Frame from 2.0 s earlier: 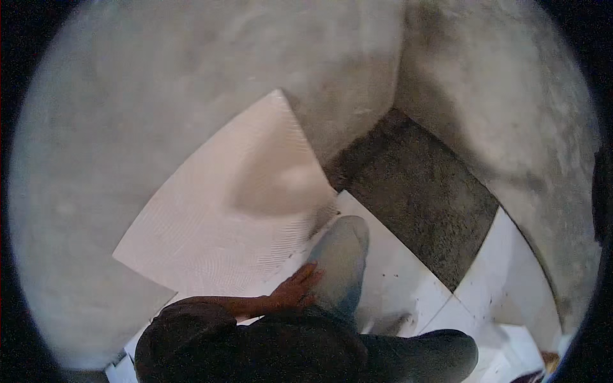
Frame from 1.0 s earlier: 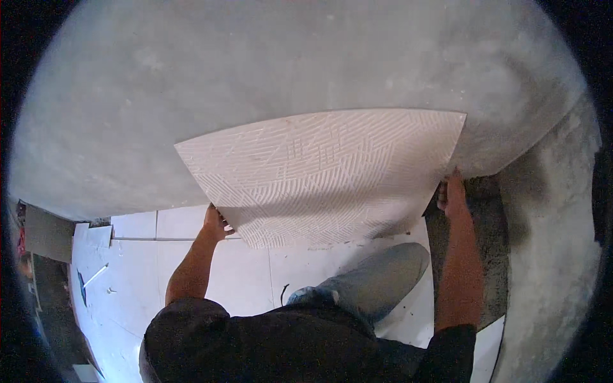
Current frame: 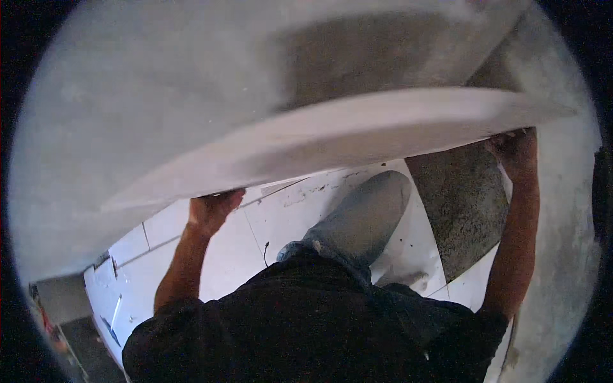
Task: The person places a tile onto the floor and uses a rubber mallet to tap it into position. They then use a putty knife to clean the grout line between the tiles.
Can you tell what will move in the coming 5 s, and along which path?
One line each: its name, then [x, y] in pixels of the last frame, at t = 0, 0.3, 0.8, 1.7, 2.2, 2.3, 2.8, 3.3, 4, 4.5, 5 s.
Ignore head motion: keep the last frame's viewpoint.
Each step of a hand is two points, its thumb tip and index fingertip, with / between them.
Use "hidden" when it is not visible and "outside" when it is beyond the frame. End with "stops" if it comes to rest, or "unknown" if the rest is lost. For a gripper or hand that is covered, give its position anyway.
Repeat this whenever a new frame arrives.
large white marble-pattern tile: [354, 136] [421, 232] [422, 210] [426, 192] [428, 194] [430, 194] [431, 192] [432, 195] [435, 196] [436, 198] [440, 206]
left hand: [236, 192]/[232, 180] [300, 159]/[312, 136] [417, 112]/[411, 104] [422, 112]/[416, 105] [425, 111]/[419, 105] [427, 108]/[421, 101] [429, 108]/[419, 105] [427, 106]/[416, 103] [431, 111]/[420, 110] [426, 108]/[416, 105] [432, 125]/[424, 119]
right hand: [521, 114]/[505, 112] [569, 256]/[562, 241] [498, 296]/[487, 304] [474, 262]/[467, 274] [472, 259]/[466, 273] [472, 259]/[467, 272] [470, 262]/[464, 273] [472, 264]/[463, 271] [464, 265]/[460, 273] [457, 268]/[461, 273] [429, 298]/[447, 293]

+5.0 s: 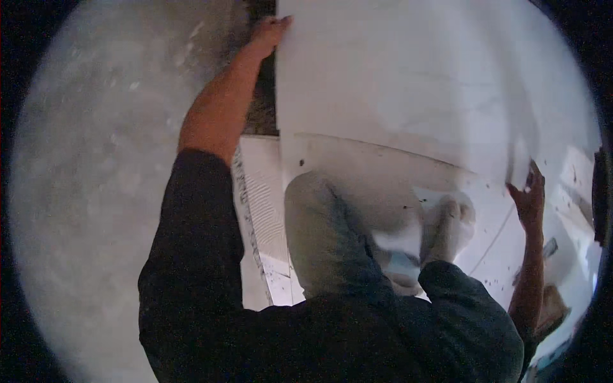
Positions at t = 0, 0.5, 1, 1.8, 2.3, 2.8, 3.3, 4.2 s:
large white marble-pattern tile: [421, 57] [419, 53] [433, 61] [407, 47] [431, 52] [438, 41] [426, 39] [426, 39]
left hand: [292, 19]/[284, 25] [293, 14]/[277, 14] [282, 87]/[277, 95] [293, 94]/[270, 89] [286, 98]/[263, 99] [402, 115]/[397, 80] [331, 88]/[305, 69] [297, 95]/[283, 82]
right hand: [513, 185]/[531, 159] [519, 184]/[535, 159] [519, 174]/[534, 157] [469, 101]/[489, 72] [444, 114]/[462, 81] [513, 65]/[539, 59] [495, 130]/[518, 116] [474, 234]/[491, 230]

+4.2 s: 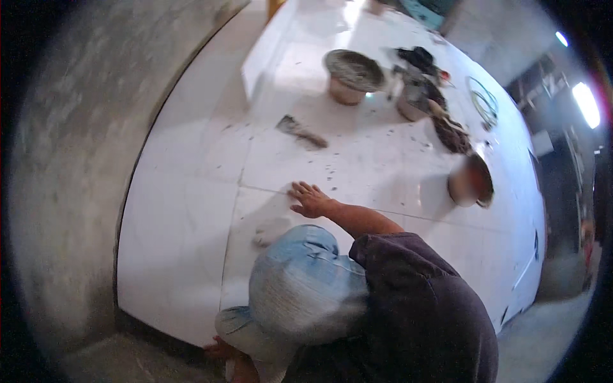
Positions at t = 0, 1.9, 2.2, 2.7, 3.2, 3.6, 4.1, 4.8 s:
rubber mallet with wooden handle: [395, 84] [393, 78] [392, 78] [376, 105] [328, 161] [225, 292] [195, 264] [165, 214]
left hand: [212, 338]/[204, 345] [226, 315]/[206, 314] [228, 318]/[210, 316] [226, 309]/[211, 310] [268, 282]/[243, 279] [214, 270]/[221, 257] [225, 245]/[226, 252] [199, 268]/[179, 273]
right hand: [293, 209]/[291, 192] [382, 102]/[388, 99] [390, 101]/[388, 100] [376, 138]/[376, 143] [345, 181]/[350, 181] [280, 240]/[270, 228] [274, 243]/[271, 235] [221, 222]/[223, 217]

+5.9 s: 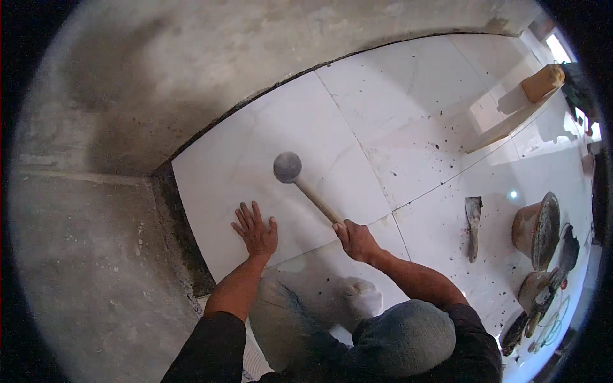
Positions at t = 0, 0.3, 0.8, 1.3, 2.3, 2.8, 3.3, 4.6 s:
rubber mallet with wooden handle: [306, 190] [305, 194] [304, 207] [314, 195] [296, 189] [300, 205] [309, 204] [264, 165]
left hand: [275, 221]/[254, 203] [299, 266]/[303, 235] [296, 257]/[300, 233] [295, 255]/[297, 231] [295, 255]/[296, 231] [297, 257]/[297, 231] [298, 255]/[299, 229] [286, 221]/[261, 202]
right hand: [334, 227]/[344, 230] [339, 229]/[349, 230] [337, 236]/[350, 238] [333, 229]/[339, 237] [329, 231]/[337, 238] [331, 236]/[343, 240] [335, 236]/[348, 243] [285, 180]/[300, 178]

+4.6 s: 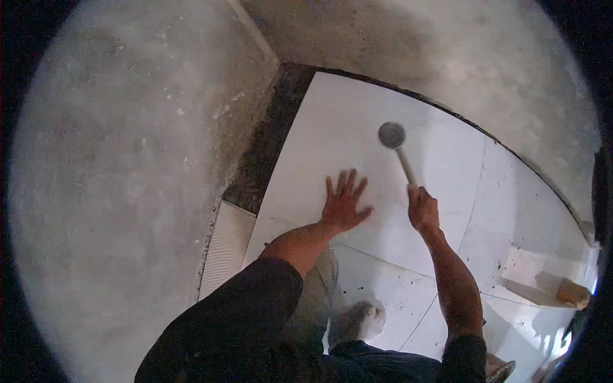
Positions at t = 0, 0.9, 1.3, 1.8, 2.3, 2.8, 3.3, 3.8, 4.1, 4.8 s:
rubber mallet with wooden handle: [402, 161] [388, 114] [389, 125] [413, 159] [399, 212] [387, 238] [395, 236] [418, 243] [404, 238] [434, 249]
right hand: [409, 190]/[416, 197] [385, 140]/[387, 157] [385, 146]/[386, 166] [398, 188]/[392, 207] [383, 234]/[381, 247] [380, 262]/[376, 274] [383, 260]/[374, 273] [402, 265]/[402, 271] [404, 261]/[408, 268] [418, 264]/[421, 271]

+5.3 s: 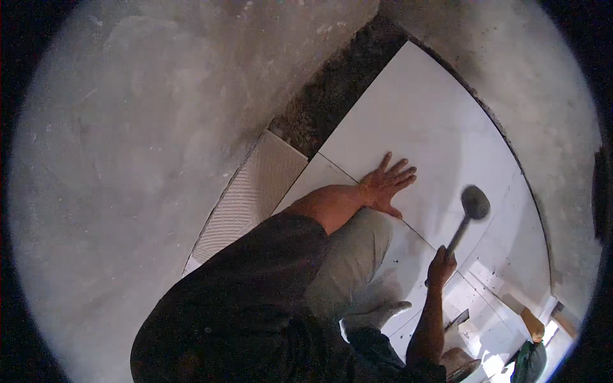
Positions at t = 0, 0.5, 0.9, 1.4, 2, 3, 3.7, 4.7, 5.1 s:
rubber mallet with wooden handle: [463, 226] [468, 215] [436, 226] [445, 227] [469, 229] [442, 218] [407, 174] [398, 108] [401, 111]
right hand: [441, 248]/[438, 257] [441, 241]/[437, 253] [427, 250]/[424, 261] [429, 247]/[427, 256] [437, 243]/[433, 251] [425, 249]/[423, 253] [402, 210]/[403, 211] [400, 149]/[402, 151] [405, 141]/[408, 146]

